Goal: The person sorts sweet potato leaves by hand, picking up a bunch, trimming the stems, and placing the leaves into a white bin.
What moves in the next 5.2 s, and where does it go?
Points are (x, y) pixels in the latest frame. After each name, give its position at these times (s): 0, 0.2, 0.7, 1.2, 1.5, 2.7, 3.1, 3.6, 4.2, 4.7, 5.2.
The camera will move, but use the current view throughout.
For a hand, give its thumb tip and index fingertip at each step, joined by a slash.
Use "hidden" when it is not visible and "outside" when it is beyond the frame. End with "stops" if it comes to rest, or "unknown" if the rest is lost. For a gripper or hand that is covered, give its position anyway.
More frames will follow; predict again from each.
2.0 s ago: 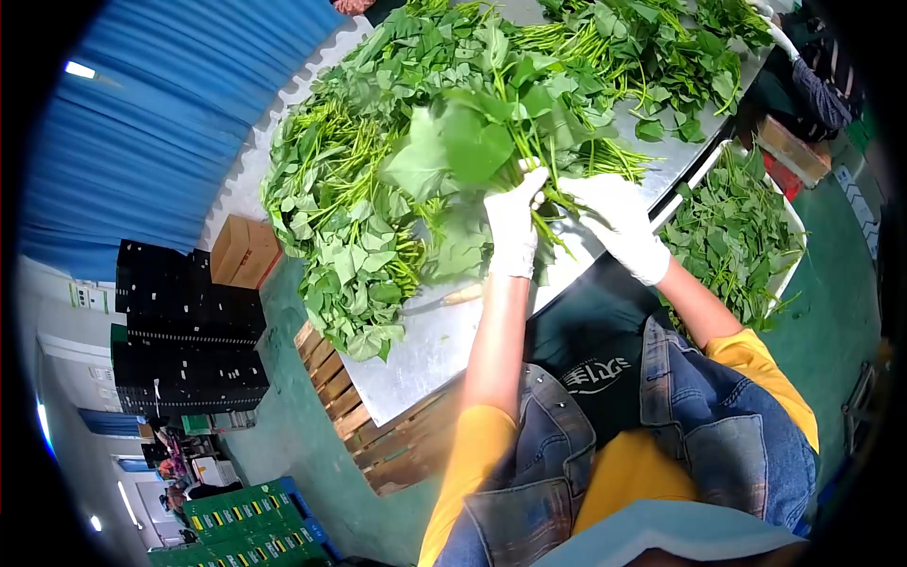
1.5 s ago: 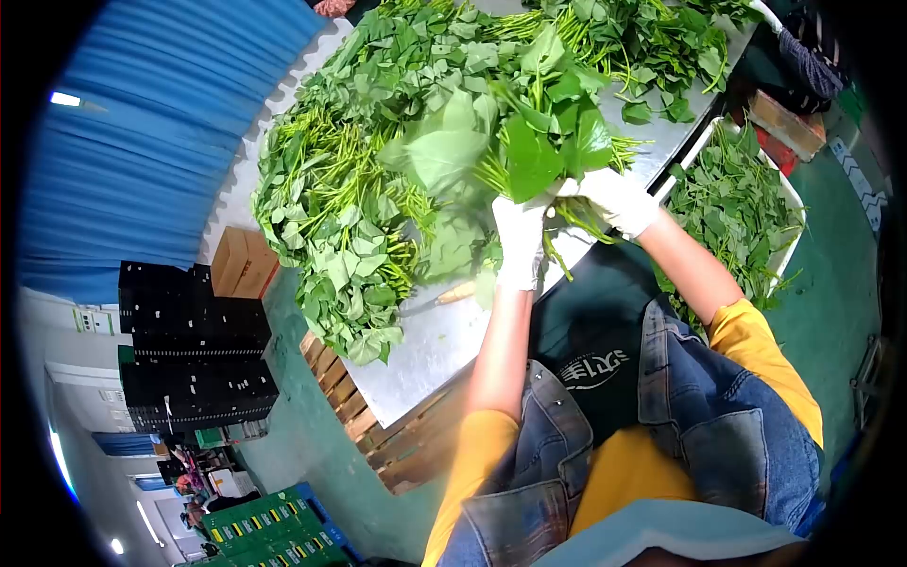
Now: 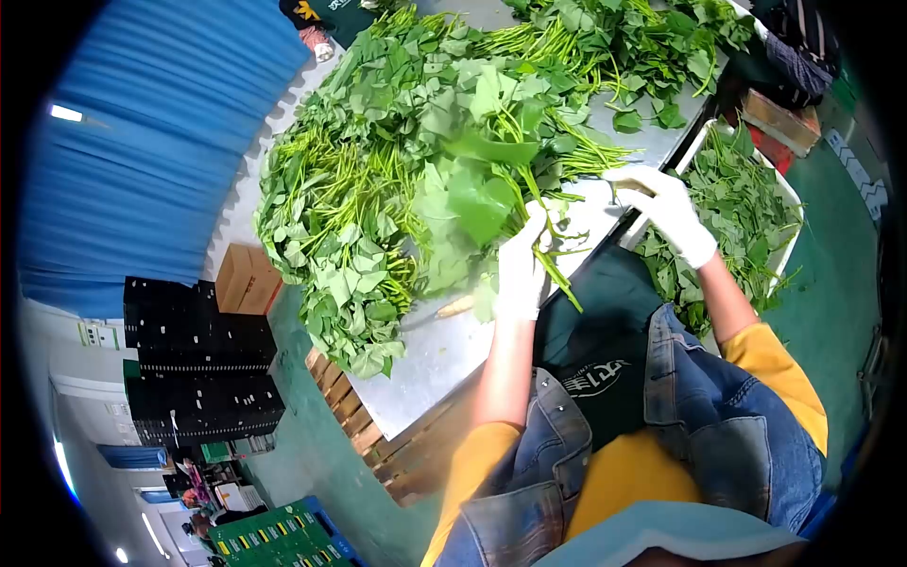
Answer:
bunch of sweet potato leaves: (499, 198) (510, 197) (508, 202) (507, 201) (510, 205) (452, 240) (468, 241) (516, 184) (460, 205) (427, 238) (437, 245)
leafy sweet potato sprig: hidden hidden hidden hidden hidden (583, 142) (575, 124) hidden hidden hidden hidden
leafy sweet potato sprig: hidden hidden hidden hidden hidden hidden hidden hidden hidden (576, 137) (636, 35)
left hand: (551, 220)/(546, 211) (549, 219)/(546, 209) (542, 226)/(555, 214) (552, 223)/(548, 196) (560, 232)/(567, 236) (491, 227)/(495, 215) (523, 231)/(518, 223) (578, 195)/(573, 182) (507, 199)/(505, 195) (477, 217)/(477, 211) (486, 217)/(490, 210)
right hand: (625, 195)/(613, 175) (550, 157)/(551, 152) (568, 143)/(562, 143) (562, 159)/(556, 154) (568, 198)/(563, 176) (628, 179)/(624, 189) (589, 198)/(594, 203) (603, 228)/(604, 217) (690, 177)/(671, 162) (615, 149)/(616, 144) (633, 100)/(624, 95)

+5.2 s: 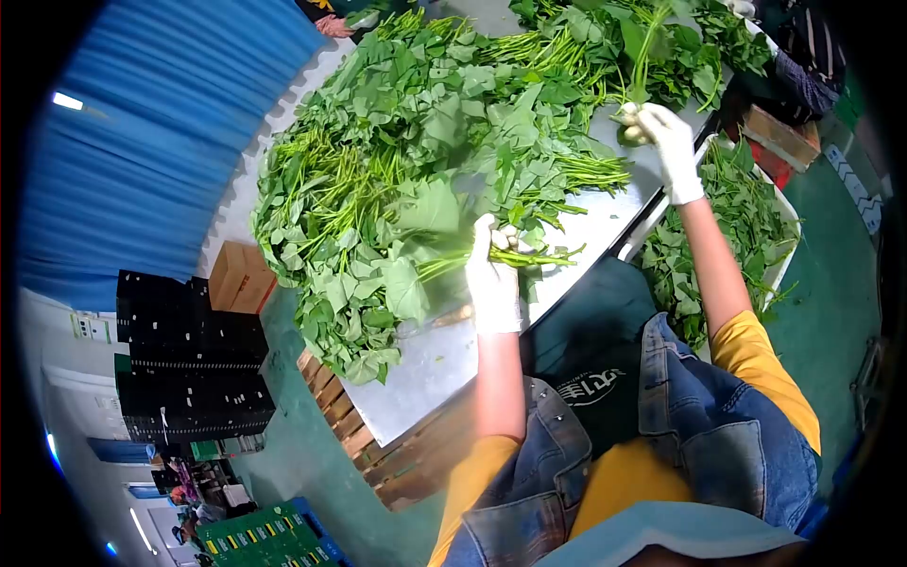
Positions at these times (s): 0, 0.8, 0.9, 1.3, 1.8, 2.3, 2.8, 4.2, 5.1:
bunch of sweet potato leaves: (439, 255) (483, 193) (484, 195) (487, 193) (408, 238) (392, 284) (433, 256) (436, 260) (459, 211)
leafy sweet potato sprig: hidden hidden hidden hidden hidden hidden (555, 156) (596, 64) (490, 159)
left hand: (490, 229)/(494, 221) (551, 199)/(539, 194) (556, 201)/(545, 196) (562, 215)/(554, 206) (472, 223)/(475, 217) (444, 243)/(448, 227) (483, 232)/(480, 224) (479, 242)/(471, 236) (510, 206)/(506, 198)
right hand: (640, 116)/(631, 110) (584, 235)/(581, 220) (578, 239)/(573, 228) (582, 227)/(576, 225) (702, 154)/(681, 145) (603, 134)/(605, 131) (597, 171)/(602, 168) (592, 140)/(576, 133) (528, 221)/(513, 198)

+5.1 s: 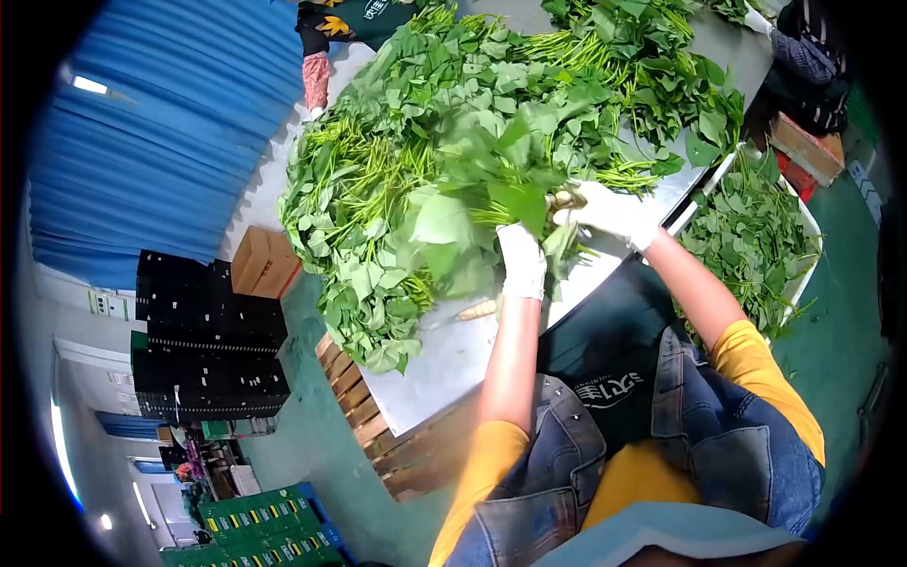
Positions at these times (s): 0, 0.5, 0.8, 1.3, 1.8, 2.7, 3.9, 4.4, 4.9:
bunch of sweet potato leaves: (489, 206) (444, 229) (410, 247) (411, 275) (438, 274) (457, 272) (477, 271) (467, 275) (453, 282)
leafy sweet potato sprig: hidden hidden hidden hidden (557, 189) (567, 175) (564, 176) (569, 176) (557, 170)
left hand: (539, 203)/(535, 195) (510, 214)/(500, 205) (463, 237)/(465, 230) (451, 274)/(449, 265) (455, 286)/(466, 281) (463, 288)/(479, 283) (490, 271)/(500, 271) (482, 269)/(492, 270) (471, 274)/(480, 272)
right hand: (557, 220)/(543, 195) (595, 179)/(596, 193) (651, 190)/(644, 196) (732, 250)/(746, 234) (593, 237)/(599, 230) (627, 215)/(612, 224) (619, 216)/(607, 224) stops

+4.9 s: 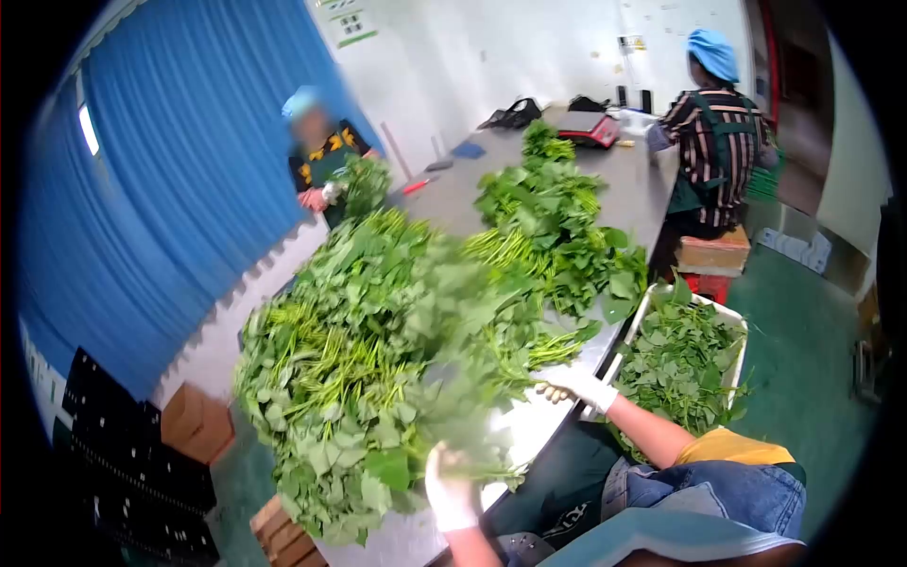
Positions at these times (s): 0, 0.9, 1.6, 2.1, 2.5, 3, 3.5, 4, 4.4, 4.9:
bunch of sweet potato leaves: (418, 454) (396, 453) (402, 452) (406, 454) (403, 457) (412, 460) (416, 453) (396, 460) (396, 464) (396, 468)
left hand: (434, 446)/(442, 444) (438, 453)/(446, 446) (442, 448)/(449, 443) (443, 450)/(451, 446) (446, 450)/(453, 445) (455, 450)/(464, 445) (459, 452)/(467, 442) (444, 465)/(447, 455) (429, 471)/(434, 462) (438, 476)/(438, 466)

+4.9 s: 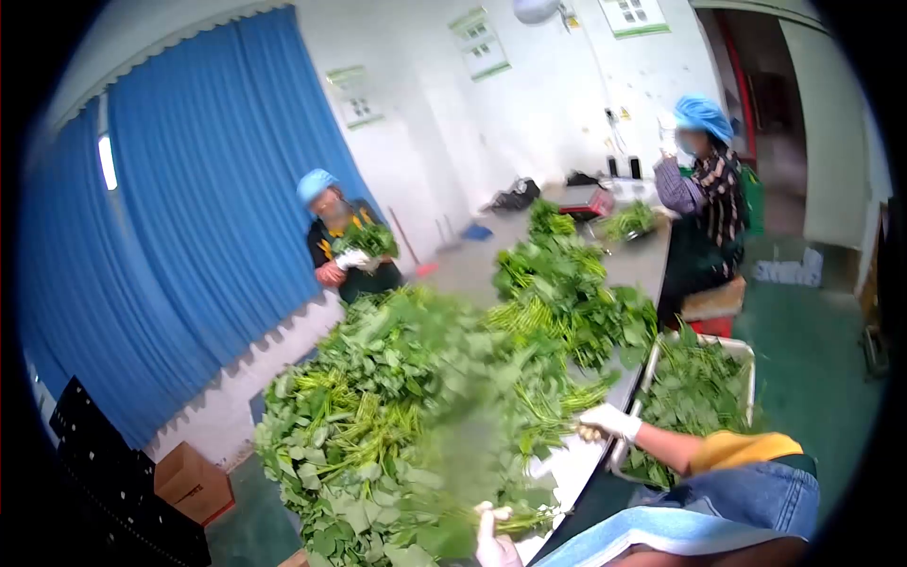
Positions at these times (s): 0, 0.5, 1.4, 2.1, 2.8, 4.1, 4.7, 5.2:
bunch of sweet potato leaves: (453, 510) (462, 492) (515, 449) (488, 482) (449, 478) (500, 444) (453, 453) (445, 489)
leafy sweet potato sprig: (536, 404) (545, 381) (549, 389) (539, 345) (513, 387) (519, 390) hidden hidden
left hand: (497, 512)/(495, 505) (490, 497)/(494, 487) (554, 457)/(554, 450) (531, 458)/(535, 451) (510, 452)/(492, 445) (544, 429)/(536, 429) (488, 433)/(471, 425) (495, 457)/(489, 453)
right hand: (581, 418)/(573, 427) (594, 404)/(581, 413) (596, 408)/(583, 417) (583, 397)/(581, 406) (571, 429)/(556, 425) (552, 403)/(542, 410) (681, 411)/(682, 411) (564, 445)/(569, 436)

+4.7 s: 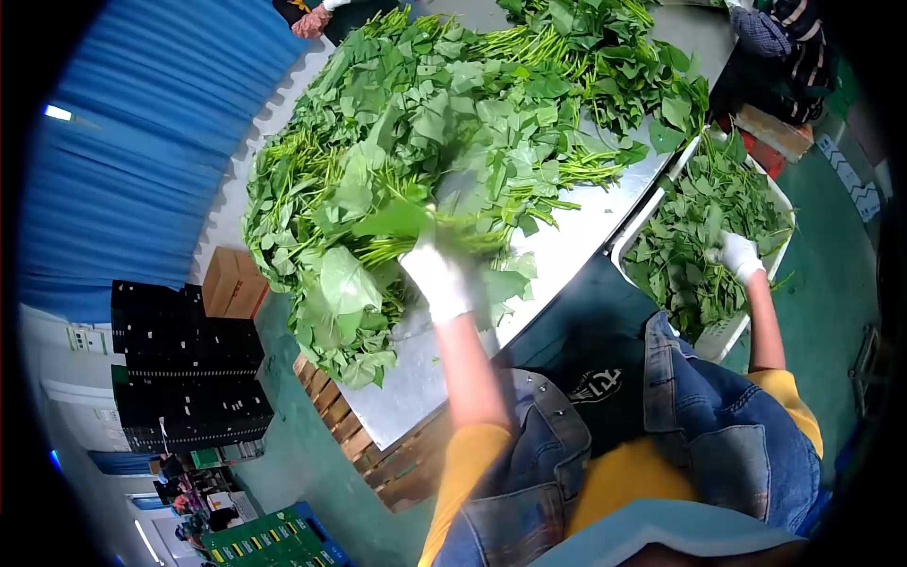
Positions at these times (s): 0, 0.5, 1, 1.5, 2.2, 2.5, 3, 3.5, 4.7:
bunch of sweet potato leaves: (390, 241) (372, 296) (369, 298) (374, 299) (409, 259) (424, 244) (434, 235) (464, 228) (406, 269)
sweet potato sprig with curved stem: hidden hidden (490, 112) (521, 137) (510, 145) (510, 145) (510, 145) hidden hidden
leafy sweet potato sprig: hidden hidden hidden hidden (431, 179) (441, 198) hidden hidden hidden
left hand: (436, 215)/(416, 201) (436, 253)/(431, 245) (395, 271)/(401, 267) (401, 268)/(404, 269) (473, 232)/(468, 223) (483, 238)/(474, 229) (502, 233)/(480, 217) (524, 225)/(522, 218) (456, 241)/(447, 234)
right hand: (703, 244)/(703, 243) (549, 230)/(559, 220) (537, 117)/(532, 128) (566, 126)/(574, 128) (523, 232)/(513, 228) (531, 253)/(521, 243) (501, 211)/(490, 206) (535, 216)/(521, 209) (538, 139)/(545, 146)

